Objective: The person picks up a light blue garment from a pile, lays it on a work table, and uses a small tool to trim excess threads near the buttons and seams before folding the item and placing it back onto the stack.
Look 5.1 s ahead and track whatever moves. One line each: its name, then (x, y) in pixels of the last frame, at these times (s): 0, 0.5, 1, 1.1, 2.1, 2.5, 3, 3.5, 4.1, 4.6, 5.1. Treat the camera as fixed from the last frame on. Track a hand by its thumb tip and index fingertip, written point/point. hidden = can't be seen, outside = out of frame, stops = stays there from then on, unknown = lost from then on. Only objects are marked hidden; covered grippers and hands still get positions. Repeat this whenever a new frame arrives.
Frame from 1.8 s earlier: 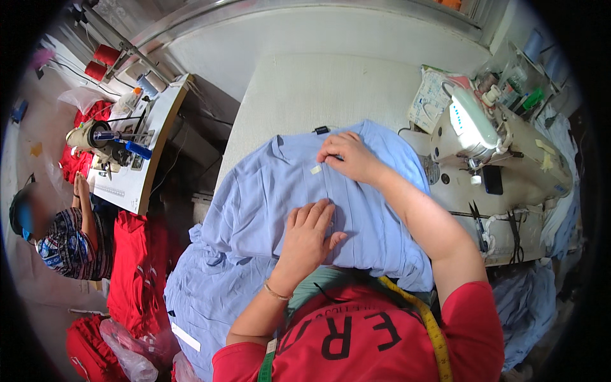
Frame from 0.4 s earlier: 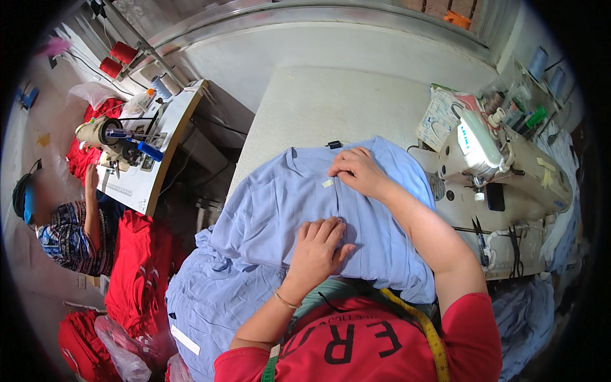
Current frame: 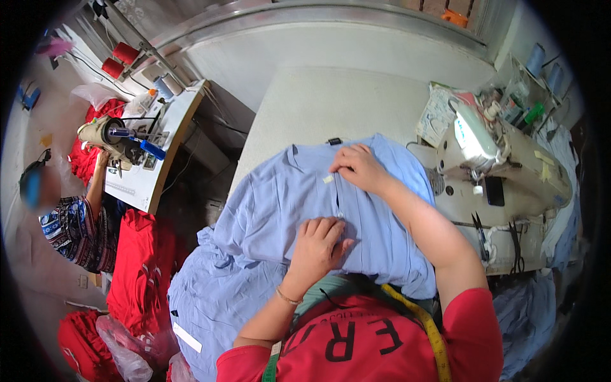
light blue buttoned shirt: (321, 208) (321, 210) (322, 219) (325, 218) (346, 180) (339, 180) (351, 182) (355, 179) (348, 182) (342, 181) (341, 181)
black thread snips: (480, 236) (480, 236) (480, 236) (480, 236) (480, 236) (480, 236) (480, 236) (480, 236) (467, 223) (404, 220) (406, 221)
small white button: (340, 215) (340, 215) (340, 222) (343, 221) (383, 211) (399, 207) hidden hidden hidden hidden hidden
left hand: (348, 244)/(344, 223) (341, 258)/(339, 247) (307, 249)/(303, 240) (260, 237)/(250, 227) (374, 151)/(379, 129) (345, 241)/(345, 228) (403, 234)/(393, 215) (379, 209)/(382, 206) (385, 218)/(390, 215) (382, 209)/(385, 215) (382, 209)/(386, 216)
right hand: (342, 170)/(335, 171) (333, 178)/(333, 169) (335, 191)/(343, 179) (338, 186)/(345, 176) (399, 197)/(393, 197) (412, 190)/(404, 182) (416, 202)/(411, 193) (393, 217)/(388, 201) (468, 232)/(466, 220) (409, 227)/(408, 217) (412, 225)/(413, 221)

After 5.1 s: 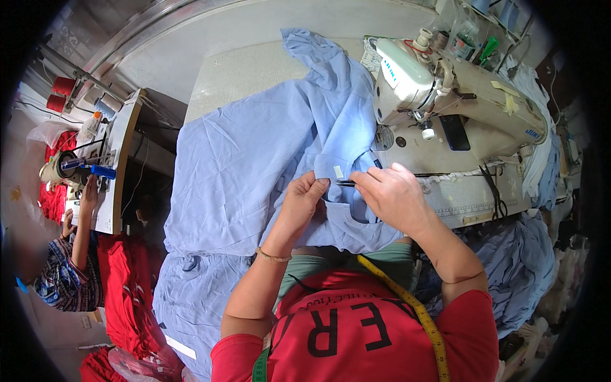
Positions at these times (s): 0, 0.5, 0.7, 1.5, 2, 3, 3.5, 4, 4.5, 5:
left hand: (326, 176)/(333, 182) (326, 177)/(332, 184) (326, 176)/(333, 183) (325, 174)/(329, 183) (325, 182)/(328, 183) (326, 178)/(319, 189) (326, 178)/(318, 192) (325, 179)/(324, 189) (321, 181)/(327, 184) (338, 202)/(340, 185)
right hand: (362, 187)/(361, 182) (365, 189)/(359, 181) (360, 189)/(355, 181) (346, 191)/(350, 182) stops

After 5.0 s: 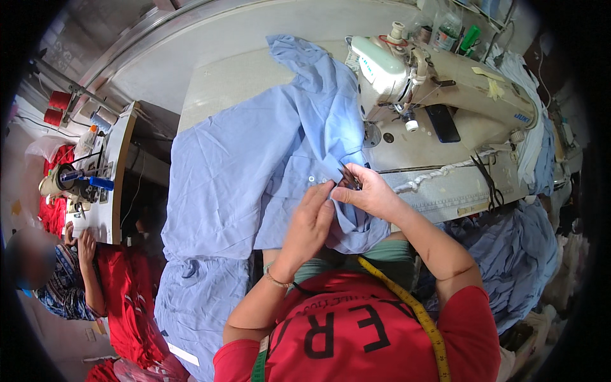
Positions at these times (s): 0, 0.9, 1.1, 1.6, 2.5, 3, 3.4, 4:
black thread snips: (350, 178) (348, 178) (347, 178) (348, 178) (365, 167) (348, 188) (348, 187) (342, 186)
left hand: (328, 200)/(329, 184) (332, 194)/(327, 187) (328, 192)/(326, 189) (327, 192)/(325, 192) (332, 189)/(334, 186) (332, 188)/(334, 188) (333, 187)/(333, 187) (329, 184)/(328, 190)
right hand: (332, 192)/(336, 183) (336, 189)/(334, 186) (335, 190)/(333, 187) (336, 188)/(331, 183) (352, 177)/(360, 156) (355, 196)/(360, 189) (355, 195)/(359, 190) (347, 195)/(350, 184)

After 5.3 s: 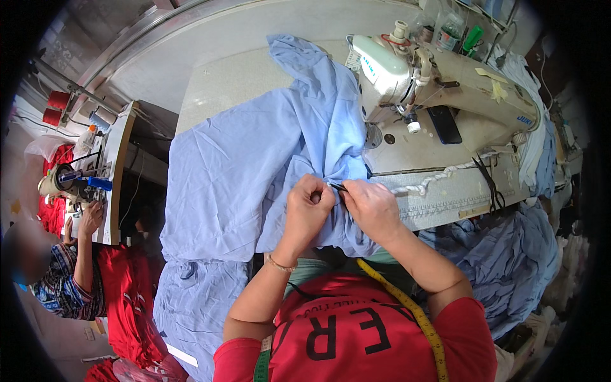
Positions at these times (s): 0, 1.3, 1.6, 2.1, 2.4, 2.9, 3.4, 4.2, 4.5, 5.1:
black thread snips: (341, 188) (357, 182) (393, 154) (401, 157) (406, 159) stops
small white button: hidden (324, 182) (329, 180) (401, 147) (428, 135) stops
left hand: (329, 189)/(326, 193) (326, 185)/(329, 188) (328, 185)/(329, 184) (328, 188)/(328, 185) (317, 179)/(322, 172) (317, 188)/(314, 180) (327, 192)/(323, 184) (326, 193)/(324, 186) (324, 194)/(325, 190) (328, 200)/(328, 190)
right hand: (346, 196)/(347, 186) (356, 188)/(358, 178) (387, 166)/(387, 149) (370, 153)/(372, 151) (423, 135)/(425, 126) (335, 189)/(332, 160) (340, 190)/(330, 161) (340, 191)/(335, 172) stops

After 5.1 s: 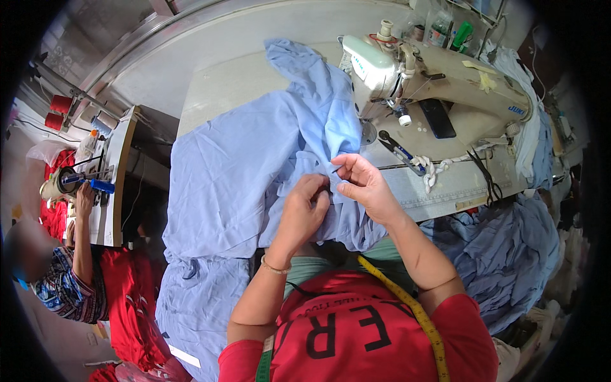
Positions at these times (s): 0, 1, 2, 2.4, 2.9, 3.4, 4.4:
black thread snips: (400, 154) (400, 154) (396, 151) (354, 184) (347, 182) (348, 184) (348, 178)
left hand: (327, 195)/(327, 185) (297, 184)/(307, 177) (315, 178)/(318, 177) (315, 177)/(320, 176) (315, 177)/(318, 180) stops
right hand: (340, 188)/(334, 165) (329, 189)/(329, 177) (403, 160)/(396, 145) (351, 192)/(351, 179) (347, 191)/(350, 179) (343, 193)/(346, 183) (346, 186)/(347, 175)

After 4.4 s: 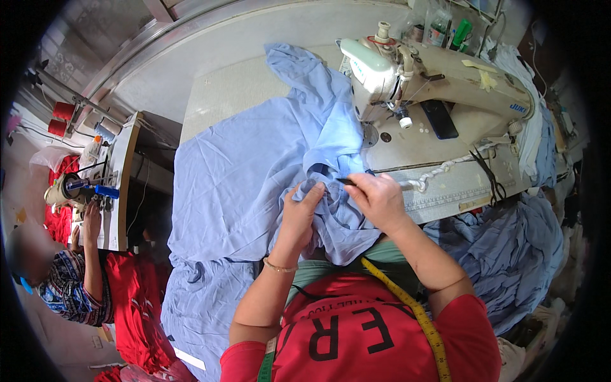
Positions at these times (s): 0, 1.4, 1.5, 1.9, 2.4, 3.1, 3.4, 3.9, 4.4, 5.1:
black thread snips: (349, 181) (394, 152) (394, 152) (394, 152) (394, 152) (390, 149) (376, 174) (344, 195) stops
left hand: (320, 184)/(324, 186) (331, 201)/(330, 194) (330, 201)/(331, 194) (330, 200)/(329, 200) (333, 200)/(335, 205) (335, 198)/(337, 200) (332, 195)/(334, 195) (329, 194)/(331, 193) (330, 195)/(331, 194) (333, 198)/(332, 197)
right hand: (348, 189)/(348, 179) (339, 196)/(337, 174) (340, 195)/(338, 173) (340, 196)/(337, 177) (336, 188)/(330, 168) (404, 166)/(397, 150) (380, 187)/(378, 172) (355, 205)/(350, 191) (356, 206)/(350, 192) (350, 203)/(346, 189)

